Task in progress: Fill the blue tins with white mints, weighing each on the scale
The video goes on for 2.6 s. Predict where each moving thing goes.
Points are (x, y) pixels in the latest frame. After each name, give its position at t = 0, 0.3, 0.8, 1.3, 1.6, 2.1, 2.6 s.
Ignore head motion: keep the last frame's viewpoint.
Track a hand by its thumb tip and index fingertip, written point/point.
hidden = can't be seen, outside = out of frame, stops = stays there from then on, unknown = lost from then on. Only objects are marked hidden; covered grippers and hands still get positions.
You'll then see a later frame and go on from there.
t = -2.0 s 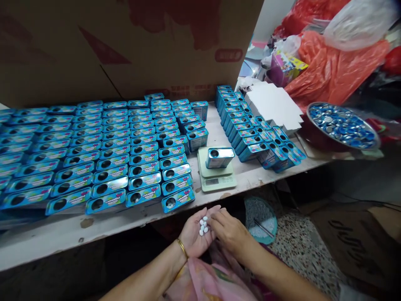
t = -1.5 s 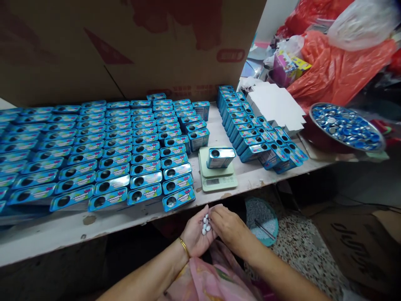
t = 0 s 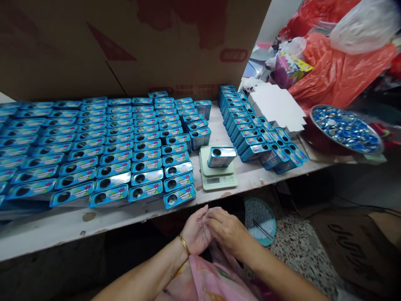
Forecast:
left hand: (200, 209)/(209, 211) (198, 208)/(208, 210) (196, 207)/(207, 208) (196, 206)/(212, 207) (196, 207)/(212, 208) (193, 207)/(208, 207) (166, 217)/(173, 216)
right hand: (200, 230)/(196, 228) (209, 196)/(204, 195) (213, 168)/(205, 163) (205, 232)/(202, 232) (221, 194)/(213, 193) (213, 151)/(208, 149) (246, 192)/(243, 188)

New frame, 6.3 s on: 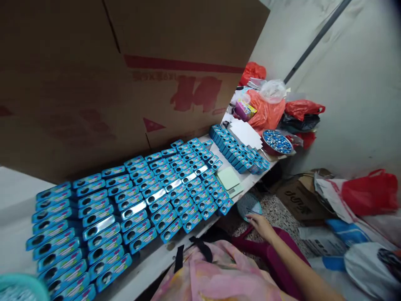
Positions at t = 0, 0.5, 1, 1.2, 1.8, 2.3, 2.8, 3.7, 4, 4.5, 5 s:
blue mint tin: hidden hidden (242, 170) (244, 171) (245, 171) (230, 171) stops
handful of white mints: hidden hidden (220, 201) (232, 202) (234, 195) (237, 196) (237, 191) (237, 183) (239, 187) (246, 191) (245, 185)
right hand: (241, 221)/(236, 219) (247, 167)/(244, 164) (246, 169)/(245, 168) (249, 170)/(247, 167) (250, 173)/(245, 165) (242, 177)/(236, 173) (253, 196)/(252, 197) (234, 172)/(231, 174) (233, 170)/(230, 172) (252, 196)/(247, 195) (247, 187)/(243, 188)

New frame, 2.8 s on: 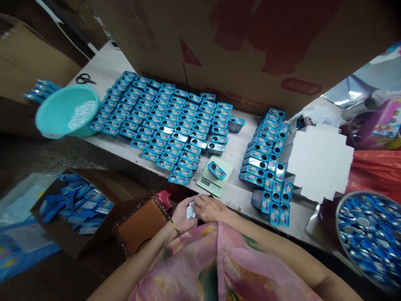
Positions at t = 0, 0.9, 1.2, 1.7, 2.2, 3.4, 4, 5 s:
handful of white mints: (175, 185) (191, 184) (187, 188) (190, 200) (195, 195) (194, 202) (193, 197) (195, 196)
right hand: (187, 212)/(187, 211) (202, 171)/(197, 170) (202, 170)/(198, 167) (187, 210)/(187, 204) (194, 199)/(191, 195) (194, 207)/(189, 203) (202, 171)/(198, 167) (200, 176)/(196, 174)

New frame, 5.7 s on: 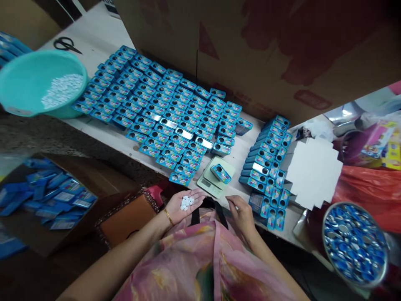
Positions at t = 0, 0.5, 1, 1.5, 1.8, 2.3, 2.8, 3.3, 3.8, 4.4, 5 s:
handful of white mints: (187, 202) (187, 202) (201, 196) (203, 182) (191, 191) (188, 201) (193, 204) (191, 202) (192, 207) (189, 205) (184, 203)
left hand: (183, 194)/(190, 192) (182, 195)/(189, 192) (196, 185)/(203, 185) (197, 175)/(205, 174) (185, 183)/(192, 181) (183, 192)/(190, 190) (189, 196)/(193, 195) (187, 194)/(195, 193) (189, 199)/(195, 200) (187, 199)/(195, 198) (179, 197)/(184, 194)
right hand: (222, 204)/(216, 200) (224, 196)/(218, 192) (196, 201)/(191, 197) (212, 173)/(209, 171) (220, 178)/(215, 175) (203, 196)/(196, 191) (195, 204)/(191, 201) (208, 190)/(202, 187) (190, 214)/(188, 212) (213, 184)/(210, 182) (213, 184)/(219, 170)

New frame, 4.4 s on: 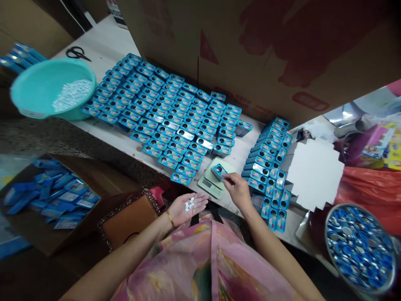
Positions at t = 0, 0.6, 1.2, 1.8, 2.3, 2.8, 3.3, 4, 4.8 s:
blue mint tin: (219, 172) (221, 174) (245, 127) (243, 132) stops
blue mint tin: (256, 185) (256, 185) (256, 185) (257, 184) (256, 195) (221, 176) (225, 175) stops
handful of white mints: (189, 204) (184, 202) (172, 200) (185, 196) (186, 201) (188, 201) (184, 210) (206, 189) hidden
left hand: (187, 197)/(195, 197) (180, 196)/(184, 194) (170, 193)/(173, 188) (182, 189)/(186, 185) (183, 194)/(187, 192) (183, 193)/(188, 191) (176, 192)/(184, 195) (198, 183)/(201, 182) (189, 191)/(197, 196)
right hand: (212, 183)/(210, 181) (213, 183)/(219, 170) (237, 137)/(236, 129) (248, 191)/(251, 190) (242, 192)/(246, 194) (209, 183)/(210, 180) (179, 206)/(177, 206) (207, 183)/(204, 181) unknown

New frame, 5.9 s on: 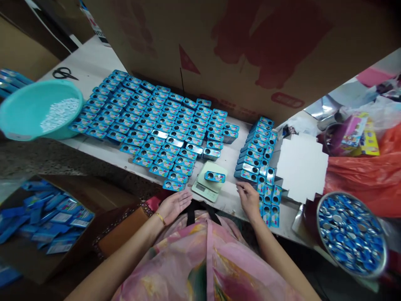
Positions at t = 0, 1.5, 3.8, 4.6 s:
left hand: (174, 196)/(179, 192) (154, 203)/(159, 197) unknown
right hand: (230, 189)/(226, 186) (237, 193)/(233, 189) (204, 192)/(200, 186) (195, 223)/(190, 215)

